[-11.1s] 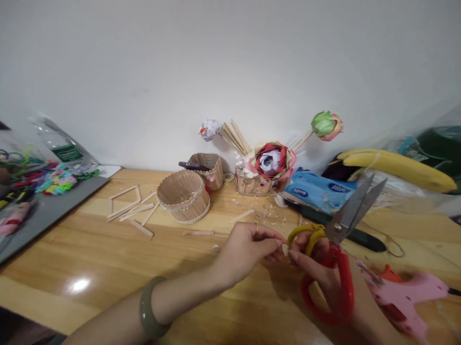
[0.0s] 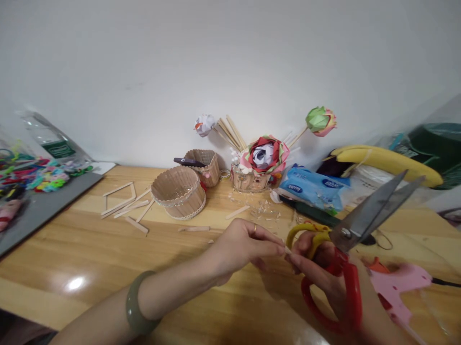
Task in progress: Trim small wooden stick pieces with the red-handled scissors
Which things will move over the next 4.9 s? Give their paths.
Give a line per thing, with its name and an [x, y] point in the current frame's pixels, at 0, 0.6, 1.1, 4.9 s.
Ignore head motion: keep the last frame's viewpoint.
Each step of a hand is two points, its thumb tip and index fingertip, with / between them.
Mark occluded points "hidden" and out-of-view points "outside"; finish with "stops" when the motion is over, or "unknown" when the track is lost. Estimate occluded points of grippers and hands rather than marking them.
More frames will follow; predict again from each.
red and yellow handled scissors: [342, 241] [340, 242] [344, 248] [343, 264]
left hand: [290, 251]/[288, 252] [288, 251]/[284, 253] [289, 249]/[286, 251] [296, 225]/[277, 221]
right hand: [286, 248]/[299, 256] [285, 249]/[294, 256] [285, 251]/[294, 262] [308, 272]/[307, 255]

